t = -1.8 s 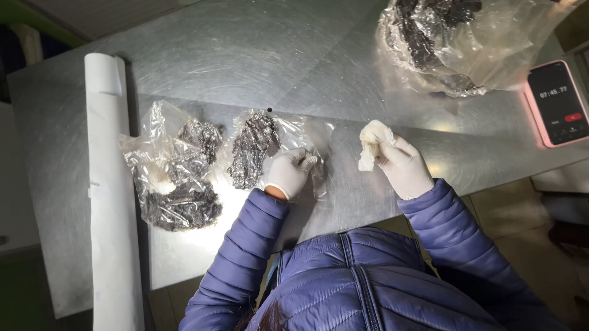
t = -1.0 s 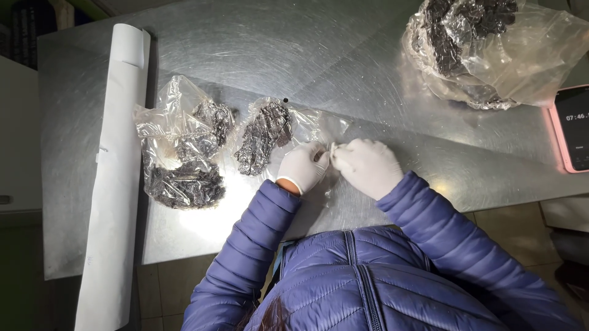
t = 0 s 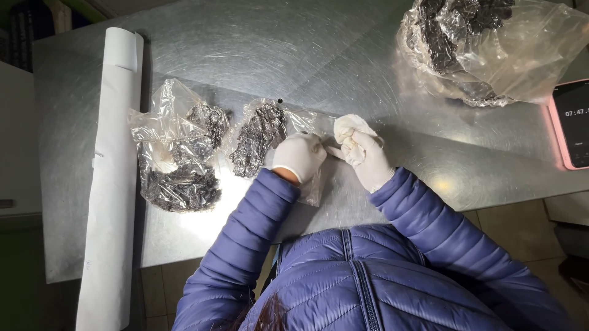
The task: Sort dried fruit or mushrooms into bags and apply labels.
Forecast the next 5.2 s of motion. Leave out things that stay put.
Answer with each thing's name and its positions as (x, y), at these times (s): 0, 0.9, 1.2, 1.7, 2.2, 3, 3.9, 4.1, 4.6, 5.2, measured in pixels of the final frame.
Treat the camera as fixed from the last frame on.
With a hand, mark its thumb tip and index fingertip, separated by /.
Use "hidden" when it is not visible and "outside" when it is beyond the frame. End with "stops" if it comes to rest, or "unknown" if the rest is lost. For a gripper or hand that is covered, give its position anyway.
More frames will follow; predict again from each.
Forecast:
crumpled white paper towel: (351, 135) (325, 132) (321, 126) (348, 123) (384, 131) (341, 132) (312, 178) (311, 180) (318, 188) (376, 181)
clear bag of dark dried pieces: (271, 140) (272, 143) (270, 144) (268, 142) (270, 142) (271, 140) (272, 134) (274, 133) (277, 132) (265, 160)
left hand: (316, 146)/(313, 146) (313, 152)/(307, 155) (305, 142)/(305, 121) (312, 138)/(305, 122) (329, 167)/(316, 163) (322, 159)/(313, 164) (306, 139)/(308, 145) (312, 144)/(315, 152) (313, 144)/(315, 147) (268, 144)/(270, 119)
right hand: (356, 133)/(344, 126) (331, 142)/(326, 133) (319, 132)/(319, 120) (354, 127)/(352, 120) (389, 124)/(378, 131) (349, 130)/(338, 128) (319, 185)/(315, 187) (320, 187)/(312, 182) (336, 199)/(326, 199) (390, 194)/(377, 190)

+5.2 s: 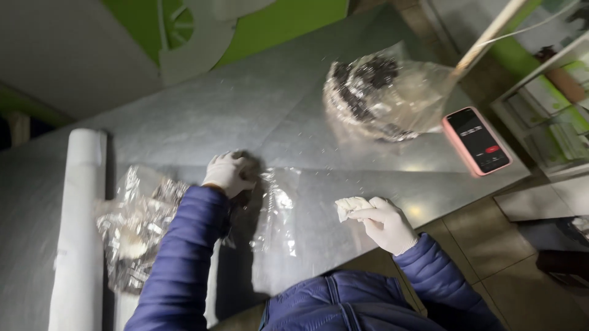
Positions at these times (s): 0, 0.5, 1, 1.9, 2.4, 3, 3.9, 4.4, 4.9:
crumpled white paper towel: (352, 208) (359, 196) (370, 197) (352, 203) (341, 200) (337, 189) (305, 204) (299, 166) (286, 206)
clear bag of dark dried pieces: (250, 200) (278, 153) (384, 86) (429, 97) stops
clear bag of dark dried pieces: (133, 253) (133, 253) (133, 253) (133, 253) (185, 257) (184, 236) (223, 224) (232, 217) (237, 218)
left hand: (252, 186)/(252, 163) (246, 130)/(241, 130) (364, 66)/(357, 53) (350, 216)/(347, 198) (233, 211)/(221, 213) (198, 215)/(207, 204) (308, 267)/(304, 233) (311, 280)/(312, 234) (303, 249)/(308, 232)
right hand: (366, 219)/(353, 216) (372, 208)/(362, 204) (384, 208)/(373, 203) (356, 221)/(361, 212) (350, 208)/(343, 185) (345, 197)/(337, 176) (302, 209)/(303, 200) (299, 180)/(295, 180) (291, 219)/(289, 211)

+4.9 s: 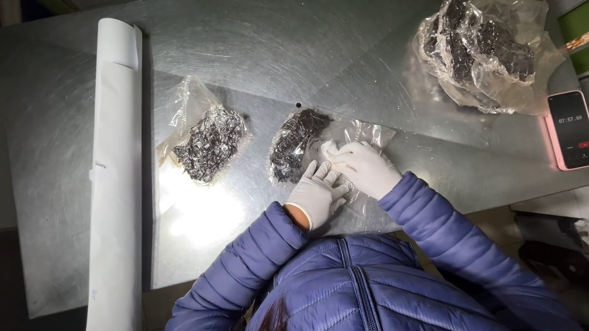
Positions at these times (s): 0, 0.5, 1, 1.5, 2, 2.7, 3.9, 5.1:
crumpled white paper towel: (333, 154) (386, 113) (392, 116) (384, 111) (400, 141) (341, 169) (318, 121) (417, 83)
clear bag of dark dried pieces: (313, 152) (308, 150) (313, 155) (314, 154) (314, 153) (324, 141) (313, 144) (325, 140)
left hand: (342, 201)/(347, 185) (345, 193)/(342, 171) (348, 193)/(334, 151) (347, 191)/(333, 148) (348, 190)/(332, 146) (330, 176)/(335, 149) (325, 195)/(329, 169) (347, 183)/(329, 167)
right hand: (337, 168)/(334, 160) (381, 113)/(386, 114) (387, 118)/(385, 121) (385, 121)/(381, 124) (396, 147)/(391, 149) (352, 180)/(344, 183) (335, 131)/(323, 124) (425, 87)/(422, 78)

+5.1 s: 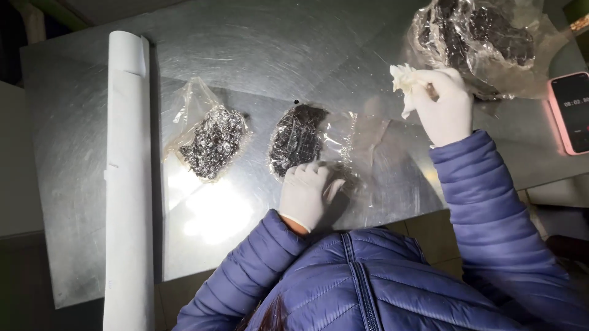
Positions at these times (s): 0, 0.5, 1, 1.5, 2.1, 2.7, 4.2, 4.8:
crumpled white paper towel: (408, 85) (460, 149) (442, 166) (383, 156) (380, 146) (410, 153) (376, 142) (369, 141)
clear bag of dark dried pieces: (315, 145) (321, 146) (322, 152) (327, 154) (325, 153) (324, 156) (325, 157) (325, 162)
left hand: (343, 186)/(325, 171) (377, 157)/(363, 156) (375, 154)/(366, 155) (368, 151)/(365, 157) (371, 155)/(370, 155) (370, 156)/(369, 158) (373, 163)/(369, 165) (371, 163)/(353, 130)
right hand: (416, 89)/(413, 80) (484, 134)/(484, 135) (448, 156)/(443, 143) (388, 159)/(394, 148) (376, 153)/(380, 141) (401, 150)/(419, 155) (381, 155)/(376, 150) (377, 150)/(371, 133)

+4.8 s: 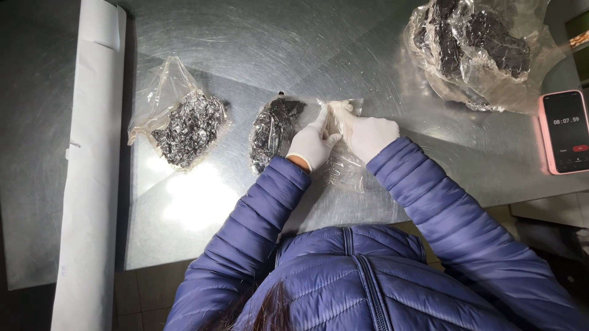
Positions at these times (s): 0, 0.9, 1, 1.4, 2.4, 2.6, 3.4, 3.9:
crumpled white paper towel: (338, 115) (404, 115) (400, 121) (345, 130) (344, 145) (343, 146) (338, 164) (335, 169)
clear bag of dark dried pieces: (293, 136) (289, 136) (291, 136) (291, 135) (291, 130) (289, 129) (293, 124) (296, 125)
left hand: (339, 138)/(323, 103) (361, 138)/(336, 126) (352, 137)/(337, 130) (339, 131)/(335, 134) (336, 135)/(352, 126) (334, 129)/(340, 127) (346, 129)/(342, 124) (322, 146)/(335, 117)
right hand: (346, 124)/(341, 106) (404, 96)/(397, 99) (398, 102)/(392, 107) (349, 134)/(343, 129) (348, 150)/(345, 146) (345, 155)/(345, 150) (336, 195)/(336, 174) (338, 192)/(347, 178)

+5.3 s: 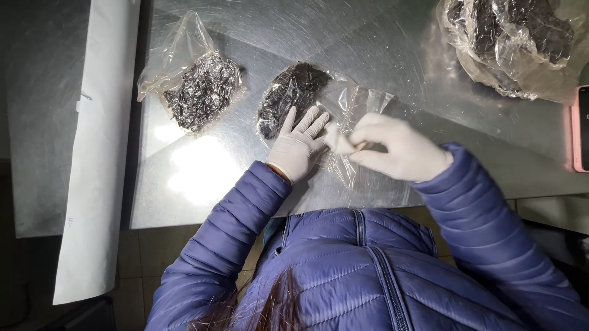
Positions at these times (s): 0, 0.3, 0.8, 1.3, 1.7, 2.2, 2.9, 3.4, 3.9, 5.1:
crumpled white paper towel: (338, 140) (361, 132) (350, 114) (440, 104) (445, 120) (450, 116) (313, 116) (329, 64) (338, 49) (370, 156)
clear bag of dark dried pieces: (308, 109) (309, 104) (306, 106) (300, 117) (295, 93) (308, 84) (302, 102) (306, 104) (300, 113) (306, 114)
left hand: (323, 152)/(335, 131) (321, 149)/(334, 132) (321, 147)/(332, 131) (297, 92)/(264, 50) (281, 83)/(280, 72) (284, 112)/(293, 101) (316, 178)/(322, 142) (327, 182)/(327, 147) (326, 169)/(323, 136) (295, 118)/(299, 94)
right hand: (355, 158)/(352, 151) (363, 124)/(377, 128) (358, 111)/(364, 110) (458, 97)/(463, 93) (462, 113)/(469, 107) (470, 107)/(471, 100) (318, 115)/(316, 121) (331, 63)/(328, 62) (336, 46)/(338, 52) (382, 173)/(383, 173)

